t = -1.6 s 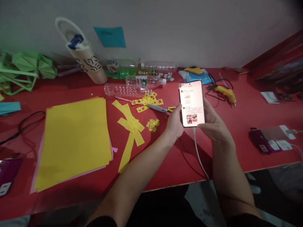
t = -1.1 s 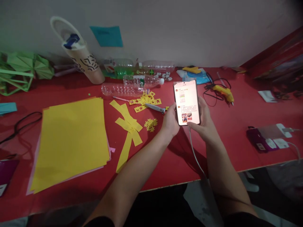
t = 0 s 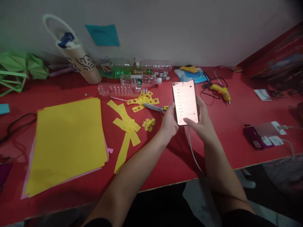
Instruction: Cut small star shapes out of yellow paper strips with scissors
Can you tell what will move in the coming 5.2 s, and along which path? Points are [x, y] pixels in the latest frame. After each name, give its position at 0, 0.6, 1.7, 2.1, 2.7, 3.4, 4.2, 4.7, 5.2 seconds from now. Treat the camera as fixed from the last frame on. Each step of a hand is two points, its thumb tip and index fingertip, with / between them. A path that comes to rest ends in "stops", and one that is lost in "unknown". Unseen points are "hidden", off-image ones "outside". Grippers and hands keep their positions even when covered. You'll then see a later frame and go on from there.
right hand: [181, 119]/[196, 95] [193, 116]/[184, 113] [188, 115]/[186, 111] [188, 115]/[185, 113] [190, 114]/[183, 107] [188, 122]/[192, 96] [185, 122]/[191, 96] [183, 119]/[194, 96] [184, 120]/[191, 96]

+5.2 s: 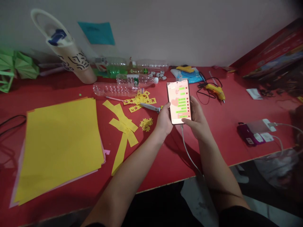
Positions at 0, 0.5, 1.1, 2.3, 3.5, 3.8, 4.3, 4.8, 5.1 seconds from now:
smartphone with white charging cable: [179, 102] [185, 104] [185, 103] [187, 104] [164, 109] [163, 112] stops
left hand: [171, 102]/[178, 95] [180, 110]/[180, 101] [182, 117]/[183, 97] [185, 117]/[183, 100] [168, 132]/[159, 99] [167, 133]/[154, 101] [165, 130]/[157, 104] [160, 124]/[157, 104] [163, 130]/[159, 106]
right hand: [181, 119]/[188, 96] [191, 113]/[194, 96] [187, 116]/[194, 95] [184, 114]/[195, 97] [169, 130]/[174, 97] [167, 130]/[172, 101] [170, 127]/[174, 102] [170, 129]/[174, 104] [167, 131]/[173, 104]

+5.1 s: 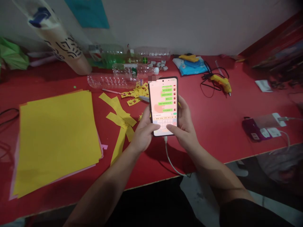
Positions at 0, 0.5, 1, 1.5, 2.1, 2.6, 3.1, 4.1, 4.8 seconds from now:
left hand: [162, 124]/[158, 98] [163, 125]/[158, 100] [158, 120]/[159, 99] [161, 123]/[157, 99] [167, 122]/[156, 103] [159, 121]/[157, 99] [165, 121]/[157, 104] [160, 123]/[159, 103] [164, 123]/[157, 107]

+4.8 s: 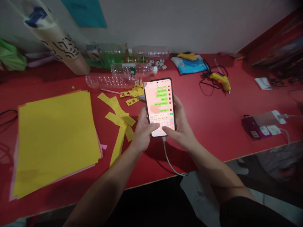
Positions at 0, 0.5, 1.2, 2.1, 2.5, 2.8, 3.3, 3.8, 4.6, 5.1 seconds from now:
smartphone with white charging cable: [160, 107] [161, 107] [161, 107] [161, 107] [163, 108] [163, 108] [157, 106] [156, 107] [166, 112] [170, 116]
left hand: [162, 122]/[155, 106] [155, 121]/[155, 104] [161, 126]/[157, 103] [157, 121]/[157, 104] [157, 121]/[158, 106] [158, 122]/[158, 103] [153, 118]/[154, 101] [152, 118]/[153, 100] [164, 124]/[163, 103] [173, 134]/[169, 109]
right hand: [161, 127]/[170, 92] [166, 125]/[170, 94] [161, 125]/[171, 91] [166, 123]/[170, 92] [172, 115]/[173, 96] [172, 114]/[173, 97] [164, 127]/[164, 94] [158, 132]/[164, 92] [166, 114]/[173, 101] [167, 111]/[172, 102]

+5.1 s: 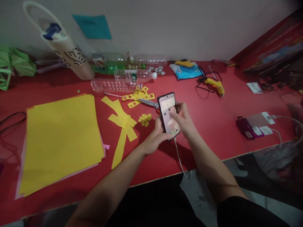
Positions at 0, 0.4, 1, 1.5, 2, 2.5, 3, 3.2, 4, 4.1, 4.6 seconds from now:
smartphone with white charging cable: [169, 116] [161, 109] [193, 106] [193, 110] stops
scissors with red and yellow handles: [156, 105] [156, 105] [156, 105] [156, 105] [157, 107] [146, 107] [140, 116] [140, 112] [143, 115] [140, 116] [138, 120]
yellow paper strip with star outlines: [127, 118] [127, 118] [127, 118] [127, 118] [127, 119] [127, 122] [128, 122] [126, 121] [132, 124] [131, 125] [131, 128]
left hand: [172, 133]/[168, 111] [163, 123]/[159, 109] [138, 121]/[137, 110] [118, 128]/[116, 130] [118, 124]/[121, 122] [118, 122]/[121, 121] [117, 122]/[119, 123] [119, 122]/[120, 123] [132, 128]/[132, 123] [134, 129]/[135, 126] [134, 130]/[128, 138]
right hand: [166, 113]/[171, 104] [159, 129]/[167, 97] [190, 116]/[203, 99] [152, 123]/[152, 124] [167, 112]/[166, 108] [150, 120]/[149, 116] [141, 126]/[143, 121] [137, 125]/[144, 122] [135, 129]/[145, 122] [133, 130]/[143, 124] [138, 132]/[143, 125]

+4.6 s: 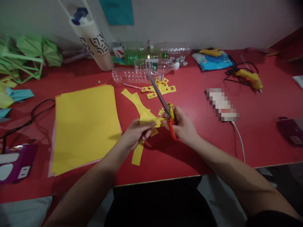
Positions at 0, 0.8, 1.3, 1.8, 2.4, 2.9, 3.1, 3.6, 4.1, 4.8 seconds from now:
scissors with red and yellow handles: [167, 110] [169, 108] [157, 127] [155, 126] [155, 125] [153, 126] stops
yellow paper strip with star outlines: [151, 120] [148, 116] [117, 101] [128, 106] [130, 107] [128, 108] stops
left hand: [157, 122]/[150, 130] [152, 119]/[152, 123] [120, 104]/[123, 107] [132, 108]/[133, 111] [134, 110]/[133, 112] [133, 109]/[132, 109] [132, 108]/[131, 109] [130, 108]/[128, 109] [129, 110]/[126, 109] [132, 110]/[131, 111]
right hand: [161, 125]/[166, 117] [160, 121]/[169, 116] [154, 141]/[167, 139] [152, 138]/[165, 140] [153, 137]/[162, 140] [150, 140]/[161, 141] stops

